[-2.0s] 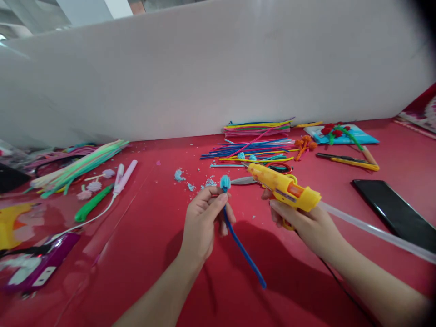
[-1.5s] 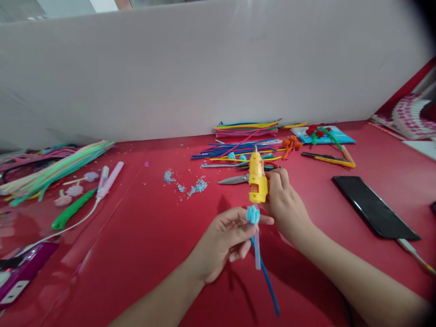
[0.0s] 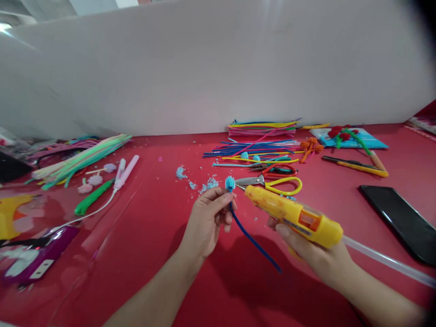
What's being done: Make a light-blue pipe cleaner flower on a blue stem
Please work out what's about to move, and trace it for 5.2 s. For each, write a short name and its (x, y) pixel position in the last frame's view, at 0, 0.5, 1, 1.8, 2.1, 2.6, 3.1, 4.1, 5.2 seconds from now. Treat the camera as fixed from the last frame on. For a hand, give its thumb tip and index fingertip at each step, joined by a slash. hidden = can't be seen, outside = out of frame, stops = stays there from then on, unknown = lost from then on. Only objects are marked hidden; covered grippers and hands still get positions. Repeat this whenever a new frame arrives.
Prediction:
light-blue pipe cleaner flower on blue stem: (230, 186) (231, 188) (231, 188) (230, 187) (230, 187) (230, 187) (227, 187) (244, 192) (249, 197)
yellow hot glue gun: (293, 216) (289, 218) (287, 220) (287, 220) (287, 221) (286, 220) (276, 226) (258, 235) (258, 235)
left hand: (232, 194)/(231, 199) (235, 199)/(230, 202) (236, 198)/(230, 204) (234, 198)/(229, 205) (234, 198)/(229, 205) (234, 197)/(229, 205) (231, 194)/(226, 200) (245, 201)/(242, 206) (249, 205)/(245, 209)
right hand: (275, 224)/(274, 226) (274, 228)/(271, 233) (274, 230)/(269, 229) (273, 229)/(275, 236) stops

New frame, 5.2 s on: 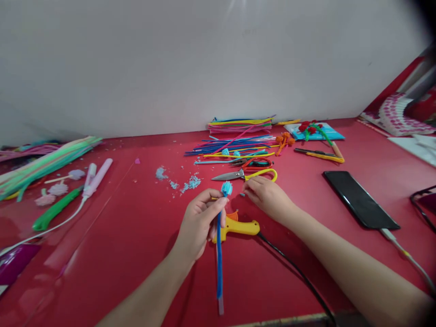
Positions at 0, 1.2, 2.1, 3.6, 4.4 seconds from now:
light-blue pipe cleaner flower on blue stem: (226, 191) (235, 201) (235, 202) (237, 205) (231, 198)
small light-blue pipe cleaner petal: (243, 194) (243, 204) (239, 202) (241, 204) hidden
left hand: (226, 198)/(224, 203) (235, 208)/(231, 217) (235, 211)/(232, 217) (232, 217)/(232, 223) (229, 207)/(227, 212)
right hand: (246, 190)/(245, 193) (247, 202)/(243, 203) (245, 207)/(242, 200) (249, 209)/(245, 206) (254, 202)/(249, 199)

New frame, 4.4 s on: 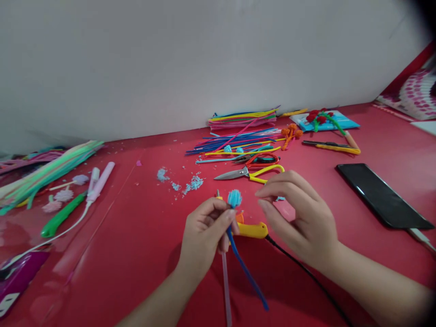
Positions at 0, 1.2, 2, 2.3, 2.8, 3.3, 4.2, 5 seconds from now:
light-blue pipe cleaner flower on blue stem: (234, 201) (211, 187) (207, 186) (207, 186) (206, 187) (205, 186) (204, 186) (212, 183)
yellow hot glue gun: (243, 230) (284, 214) (265, 218) (264, 217) (263, 219) (264, 219) hidden (246, 227)
left hand: (232, 211)/(230, 216) (215, 199)/(214, 204) (214, 197)/(209, 205) (213, 198)/(209, 205) (212, 198)/(207, 206) (211, 197)/(207, 205) (207, 196)/(204, 204) (215, 196)/(215, 199)
right hand: (260, 206)/(255, 203) (262, 224)/(254, 219) (250, 228)/(257, 237) (249, 228)/(257, 235) (250, 229)/(260, 237) (249, 229)/(262, 237) unknown

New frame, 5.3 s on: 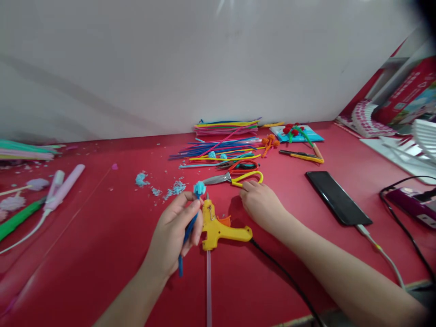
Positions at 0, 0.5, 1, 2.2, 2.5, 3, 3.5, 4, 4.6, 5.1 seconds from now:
light-blue pipe cleaner flower on blue stem: (199, 191) (212, 200) (221, 209) (218, 207) (219, 208) (220, 208) (218, 206) (202, 193) (197, 187) (187, 188)
yellow hot glue gun: (218, 230) (218, 230) (218, 230) (218, 230) (218, 230) (218, 230) (218, 230) (214, 230) (248, 188) (241, 225)
small light-blue pipe cleaner petal: hidden (236, 205) (224, 212) (221, 209) (222, 208) (222, 208) hidden hidden hidden hidden
left hand: (201, 201)/(202, 207) (209, 210)/(209, 216) (219, 219)/(218, 225) (216, 217)/(215, 221) (217, 217)/(216, 222) (217, 218)/(217, 223) (215, 216)/(214, 220) (197, 203)/(198, 209) (192, 201)/(195, 204) (195, 201)/(190, 208)
right hand: (244, 197)/(244, 202) (240, 201)/(237, 201) (230, 208)/(228, 210) (229, 215)/(225, 212) (230, 213)/(226, 210) (229, 213)/(226, 211) (234, 213)/(230, 208) (233, 238)/(223, 232) (240, 198)/(241, 195) (228, 235)/(228, 237)

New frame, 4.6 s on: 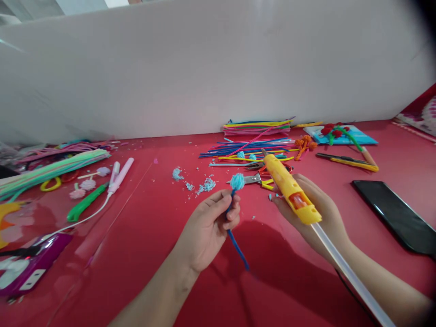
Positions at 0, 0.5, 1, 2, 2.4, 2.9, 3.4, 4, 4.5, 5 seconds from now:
light-blue pipe cleaner flower on blue stem: (237, 183) (226, 184) (228, 186) (228, 186) (228, 186) (225, 185) (230, 184) (245, 193) (247, 197) (254, 201)
yellow hot glue gun: (292, 190) (291, 229) (288, 224) (285, 226) (285, 227) (284, 222) (243, 221) (256, 228) stops
small light-blue pipe cleaner petal: hidden hidden hidden hidden hidden hidden hidden (270, 195) (267, 196) (264, 206)
left hand: (232, 196)/(236, 200) (233, 197)/(229, 203) (237, 201)/(230, 208) (236, 201)/(229, 207) (236, 201)/(230, 207) (230, 197)/(227, 201) (234, 195)/(230, 198) (247, 203)/(245, 209) (250, 209)/(246, 216) (257, 214)/(252, 222)
right hand: (278, 200)/(279, 196) (270, 235)/(271, 238) (269, 230)/(279, 241) (268, 230)/(285, 242) (268, 232)/(284, 244) (267, 228)/(281, 240) (258, 230)/(254, 219) (273, 195)/(272, 195) (273, 201)/(268, 201) (270, 210)/(263, 210)

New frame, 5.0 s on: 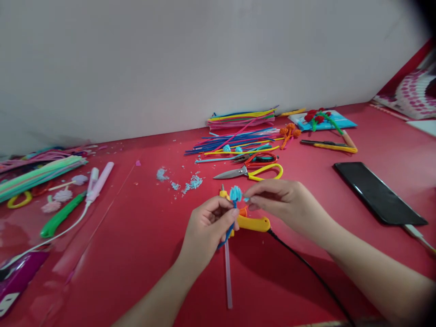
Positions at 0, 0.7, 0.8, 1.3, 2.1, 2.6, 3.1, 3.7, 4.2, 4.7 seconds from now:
light-blue pipe cleaner flower on blue stem: (236, 195) (242, 203) (242, 203) (242, 204) (239, 199) (241, 206) stops
left hand: (239, 209)/(235, 217) (236, 216)/(236, 222) (236, 217)/(236, 223) (234, 218)/(238, 224) (238, 217)/(237, 221) (239, 219)/(240, 220) (239, 214)/(241, 219) (242, 215)/(240, 227) stops
right hand: (252, 202)/(245, 204) (258, 210)/(256, 213) (259, 211)/(256, 214) (256, 207)/(256, 209) (252, 209)/(246, 205) (255, 200)/(247, 193) (258, 204)/(248, 196) (250, 206)/(244, 205) (252, 205)/(248, 207) (251, 204)/(250, 205)

